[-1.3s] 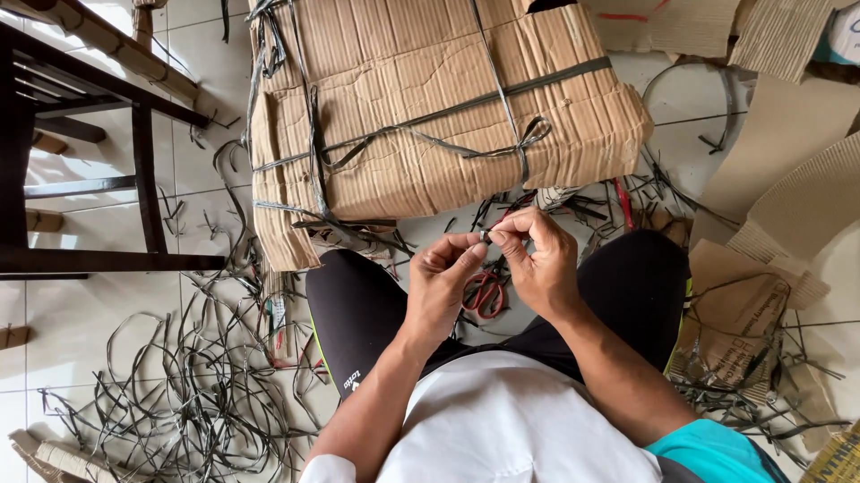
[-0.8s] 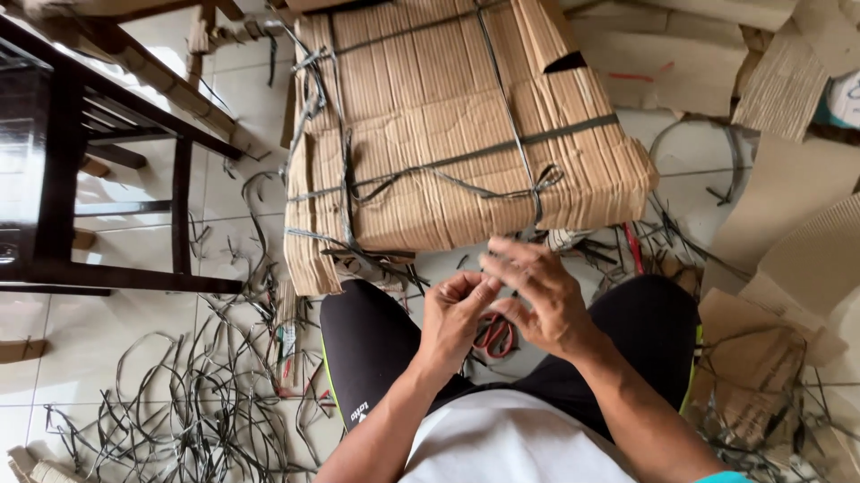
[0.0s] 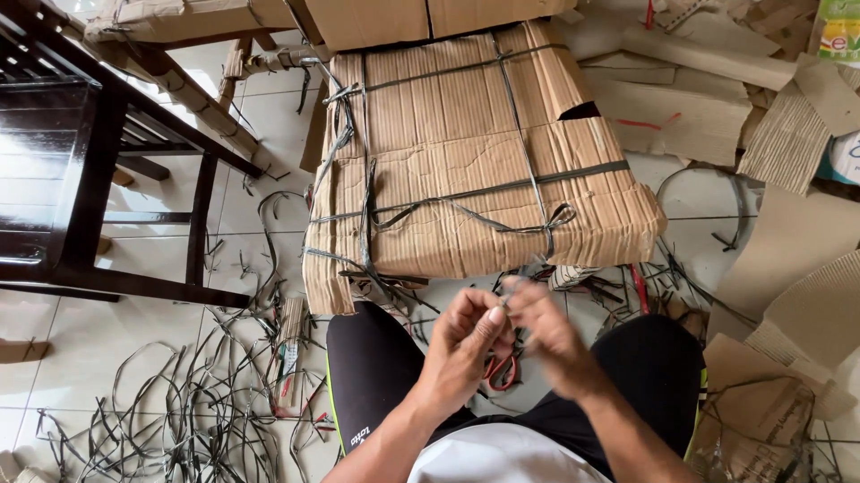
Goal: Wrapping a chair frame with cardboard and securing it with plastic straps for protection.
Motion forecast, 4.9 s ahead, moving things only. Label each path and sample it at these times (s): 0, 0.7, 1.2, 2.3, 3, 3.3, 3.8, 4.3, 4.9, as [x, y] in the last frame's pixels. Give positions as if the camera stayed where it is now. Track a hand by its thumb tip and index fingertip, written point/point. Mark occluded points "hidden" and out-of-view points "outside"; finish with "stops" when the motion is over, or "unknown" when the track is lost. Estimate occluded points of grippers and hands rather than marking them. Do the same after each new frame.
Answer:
black plastic strap: [504, 301] [581, 272] [559, 255] [498, 242] hidden hidden hidden hidden outside
left hand: [500, 313]/[502, 316] [460, 238]/[474, 217] [502, 273]/[514, 284] [495, 254]/[495, 257] outside unknown
right hand: [528, 336]/[504, 305] [619, 214]/[604, 217] [617, 197]/[592, 206] [505, 283]/[488, 290] outside unknown

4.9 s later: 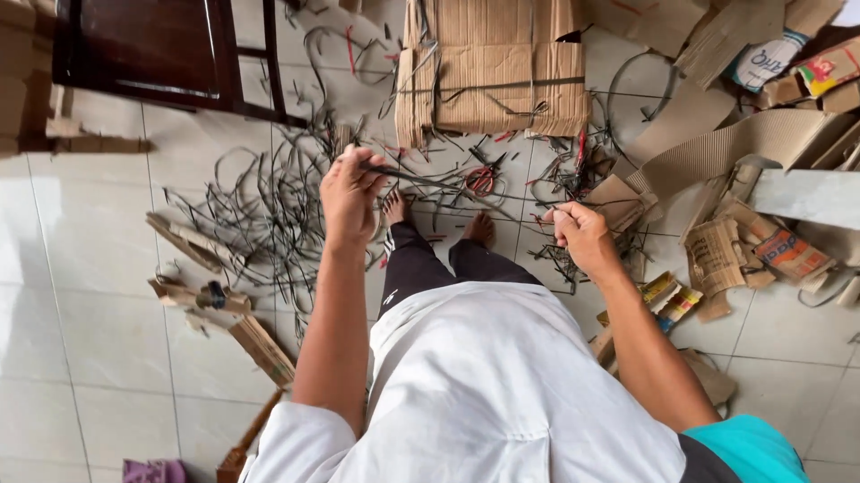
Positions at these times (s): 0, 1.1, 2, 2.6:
black plastic strap: [460, 189] [407, 235] hidden hidden
left hand: [355, 150]/[366, 153] [414, 325]/[404, 327] [372, 294]/[369, 301] [315, 218]/[317, 215]
right hand: [559, 214]/[550, 215] [405, 231]/[407, 234] [327, 221]/[327, 222] [333, 183]/[330, 184]

